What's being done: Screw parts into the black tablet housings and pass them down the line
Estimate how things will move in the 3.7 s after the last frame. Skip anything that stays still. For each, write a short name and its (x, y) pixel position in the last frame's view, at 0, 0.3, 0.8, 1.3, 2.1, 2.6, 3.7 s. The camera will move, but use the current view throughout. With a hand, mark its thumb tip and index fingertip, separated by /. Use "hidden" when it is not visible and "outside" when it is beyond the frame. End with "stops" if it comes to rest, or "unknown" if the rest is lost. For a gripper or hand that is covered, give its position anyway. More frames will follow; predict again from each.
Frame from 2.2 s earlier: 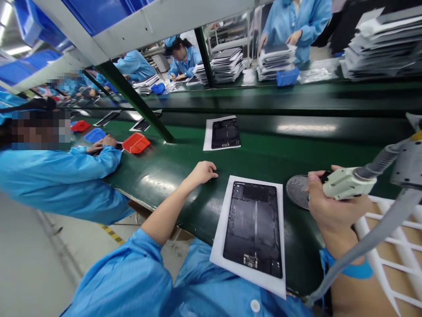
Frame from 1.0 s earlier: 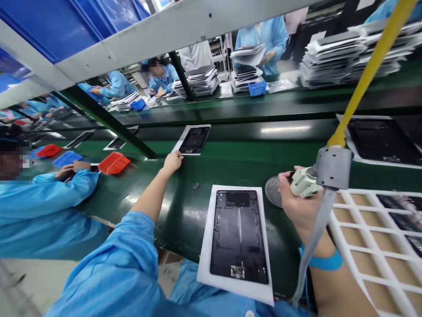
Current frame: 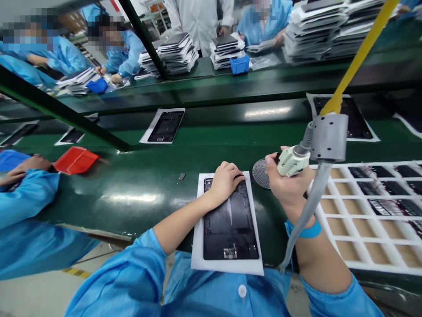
pale green electric screwdriver: (292, 161) (298, 153) (297, 139) (290, 142) (269, 156) (264, 157) (308, 140)
right hand: (266, 161)/(278, 157) (268, 151)/(287, 138) (267, 136)/(289, 129) (262, 138)/(279, 134) (241, 155)/(259, 147) (237, 158)/(254, 149) (277, 138)/(298, 133)

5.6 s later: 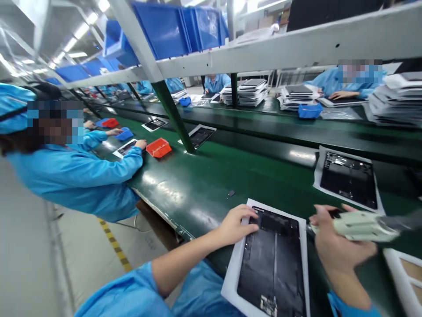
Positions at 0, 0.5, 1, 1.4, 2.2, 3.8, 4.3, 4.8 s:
pale green electric screwdriver: (363, 226) (376, 242) (364, 237) (342, 221) (374, 236) (395, 239) stops
black tablet housing on white sheet: (272, 262) (271, 261) (262, 164) (256, 151) (259, 156) stops
black tablet housing on white sheet: (348, 178) (348, 178) (348, 178) (348, 178) (323, 179) (275, 256) stops
small black part: (231, 193) (231, 193) (231, 193) (231, 193) hidden hidden (228, 197) (285, 213)
left hand: (261, 230)/(260, 221) (247, 250)/(244, 250) (249, 161)/(246, 159) (264, 151)/(261, 147) (307, 177)/(302, 172) (227, 197)/(229, 193) (220, 202)/(227, 201) (280, 214)/(280, 210)
right hand: (313, 204)/(336, 207) (331, 214)/(350, 220) (327, 218)/(338, 219) (328, 219)/(333, 215) (338, 218)/(348, 217) (347, 217)/(358, 217) (349, 219)/(362, 218) (344, 218)/(358, 219)

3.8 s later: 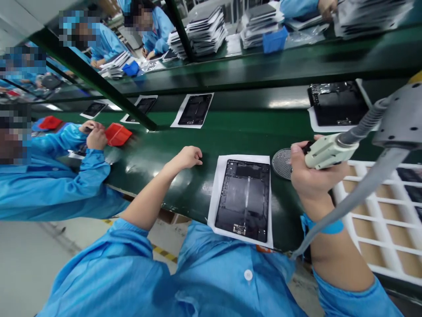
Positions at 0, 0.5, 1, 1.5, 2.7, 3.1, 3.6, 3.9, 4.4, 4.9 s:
pale green electric screwdriver: (328, 151) (326, 150) (326, 152) (336, 149) (341, 122) (332, 123) (331, 124) (334, 123) (332, 126) (330, 125)
small black part: hidden (198, 164) (240, 161) hidden hidden hidden hidden hidden hidden hidden
left hand: (200, 164)/(200, 161) (194, 171)/(201, 168) (240, 163)/(242, 159) (270, 164)/(268, 167) stops
right hand: (292, 146)/(303, 143) (292, 147)/(305, 142) (290, 148)/(302, 145) (296, 146)/(314, 139) (302, 120)/(328, 114) (296, 121)/(322, 116) stops

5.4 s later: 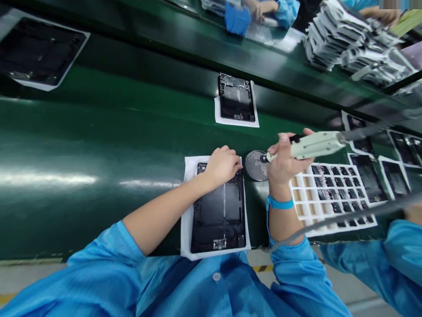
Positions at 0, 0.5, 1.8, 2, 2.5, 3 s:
pale green electric screwdriver: (315, 145) (286, 156) (298, 140) (296, 142) (289, 157) (279, 157)
right hand: (283, 135)/(300, 133) (258, 147)/(275, 143) (273, 131)/(287, 128) (272, 131)/(286, 130) (262, 147)/(280, 143) (249, 150)/(267, 145)

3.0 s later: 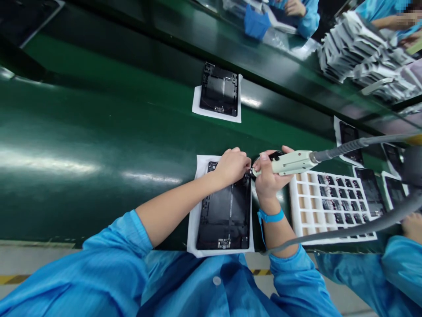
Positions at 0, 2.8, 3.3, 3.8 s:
black tablet housing on white sheet: (224, 207) (134, 43) (122, 48) (122, 48)
black tablet housing on white sheet: (219, 90) (219, 90) (201, 76) (233, 129)
left hand: (246, 166)/(246, 169) (82, 30)/(87, 34) (161, 83)/(154, 86) (185, 140)/(162, 110)
right hand: (263, 153)/(280, 150) (273, 161)/(279, 156) unknown

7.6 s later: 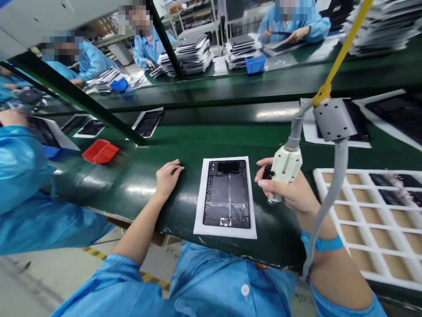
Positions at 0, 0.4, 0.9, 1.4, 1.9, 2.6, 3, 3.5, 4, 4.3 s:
pale green electric screwdriver: (285, 167) (304, 160) (339, 153) (333, 152) (330, 155) (327, 160) (278, 127) (275, 128) (264, 133) (312, 133)
small black part: hidden hidden (190, 157) (212, 164) (221, 167) hidden hidden hidden hidden hidden
left hand: (181, 167)/(181, 170) (177, 167)/(177, 170) (193, 157)/(192, 153) (212, 165)/(212, 164) (220, 165)/(221, 167) (244, 159)/(244, 163) (247, 160)/(247, 161) stops
right hand: (256, 183)/(257, 165) (270, 163)/(277, 154) (298, 149)/(323, 136) (297, 150)/(325, 137) (293, 150)/(324, 136) (289, 156)/(322, 140) (250, 132)/(270, 121) (251, 132)/(267, 117) (240, 137)/(257, 126) (279, 131)/(297, 123)

